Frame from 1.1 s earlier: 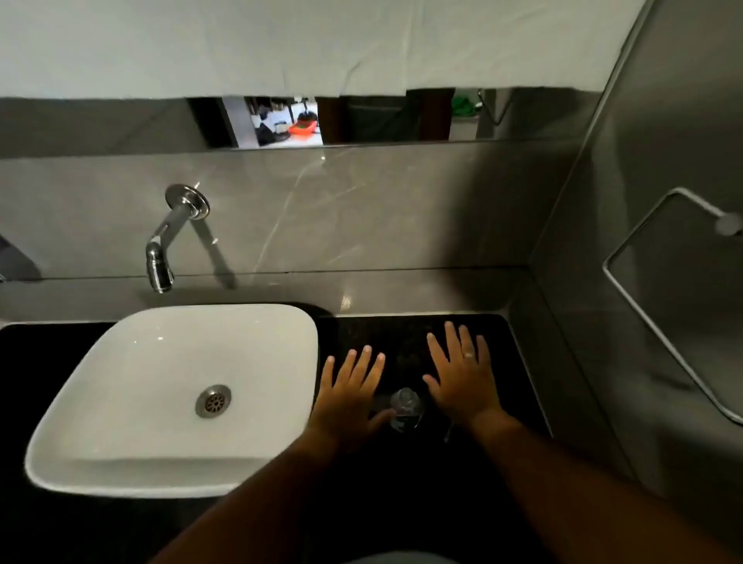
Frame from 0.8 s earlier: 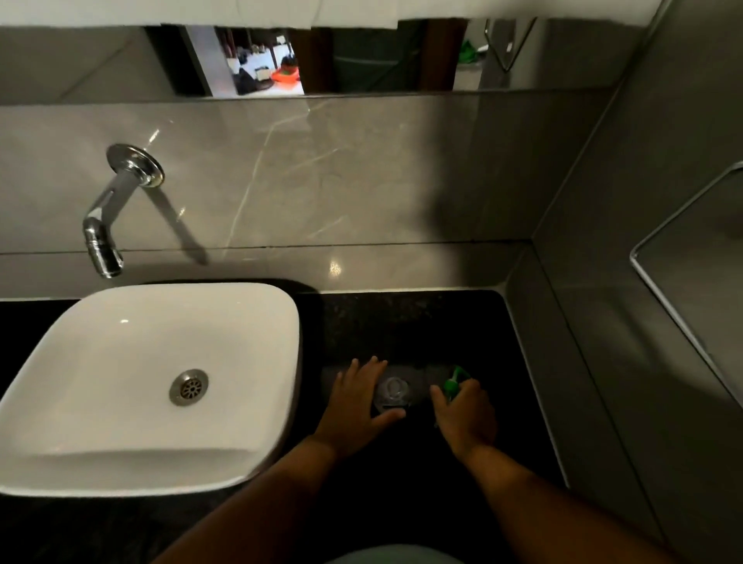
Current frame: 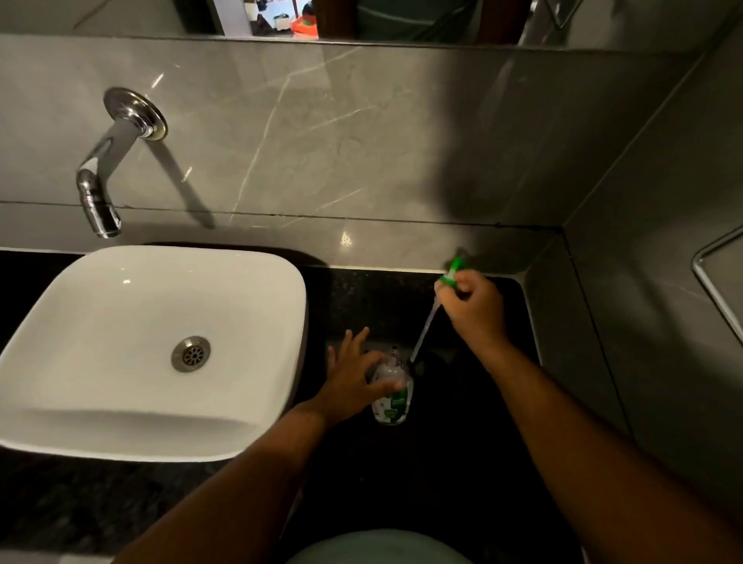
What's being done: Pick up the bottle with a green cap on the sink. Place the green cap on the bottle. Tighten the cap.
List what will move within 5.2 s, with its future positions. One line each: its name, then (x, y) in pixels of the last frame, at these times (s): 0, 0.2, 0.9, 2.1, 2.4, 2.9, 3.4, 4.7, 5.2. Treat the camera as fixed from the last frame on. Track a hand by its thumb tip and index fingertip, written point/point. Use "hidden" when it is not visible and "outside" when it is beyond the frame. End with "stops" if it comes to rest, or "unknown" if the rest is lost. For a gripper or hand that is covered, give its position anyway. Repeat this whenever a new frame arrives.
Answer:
green pump cap with tube: (448, 280) (430, 267) (395, 354) (395, 360) (395, 361) (397, 362) (396, 360) (390, 352) (398, 373)
left hand: (400, 385)/(395, 366) (402, 386)/(393, 364) (403, 392)/(394, 359) (402, 396)/(389, 358) (401, 396)/(389, 359) (404, 398)/(392, 354) (405, 397)/(394, 353) (388, 377)/(380, 353) (405, 395)/(389, 363)
right hand: (436, 285)/(444, 289) (419, 272)/(428, 267) (384, 365)/(402, 343) (387, 377)/(404, 330) (382, 378)/(404, 329) (387, 374)/(400, 336) (391, 378)/(384, 351) (378, 360)/(383, 355) (396, 397)/(425, 351)

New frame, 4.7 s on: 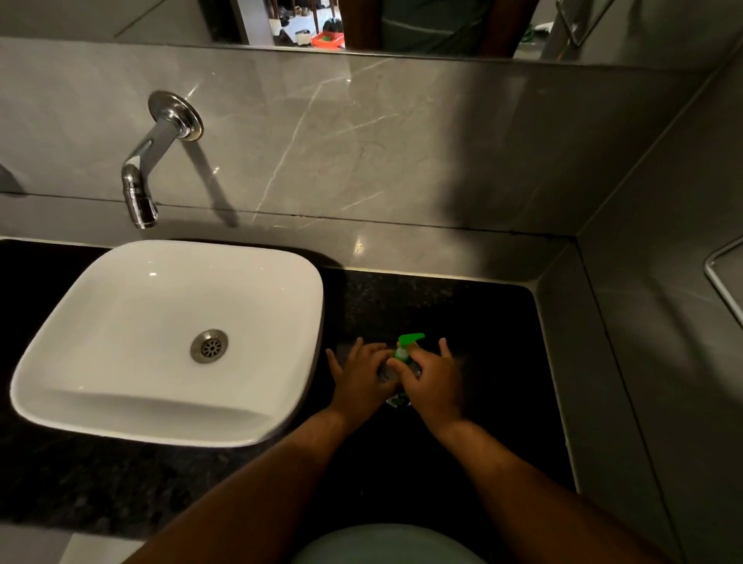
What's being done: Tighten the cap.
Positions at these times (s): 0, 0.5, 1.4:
green pump cap with tube: (403, 350) (410, 371) (407, 381)
left hand: (400, 375)/(392, 352) (416, 393)/(401, 362) (411, 403)/(402, 366)
right hand: (391, 357)/(396, 353) (408, 393)/(437, 350) (405, 369)/(410, 372)

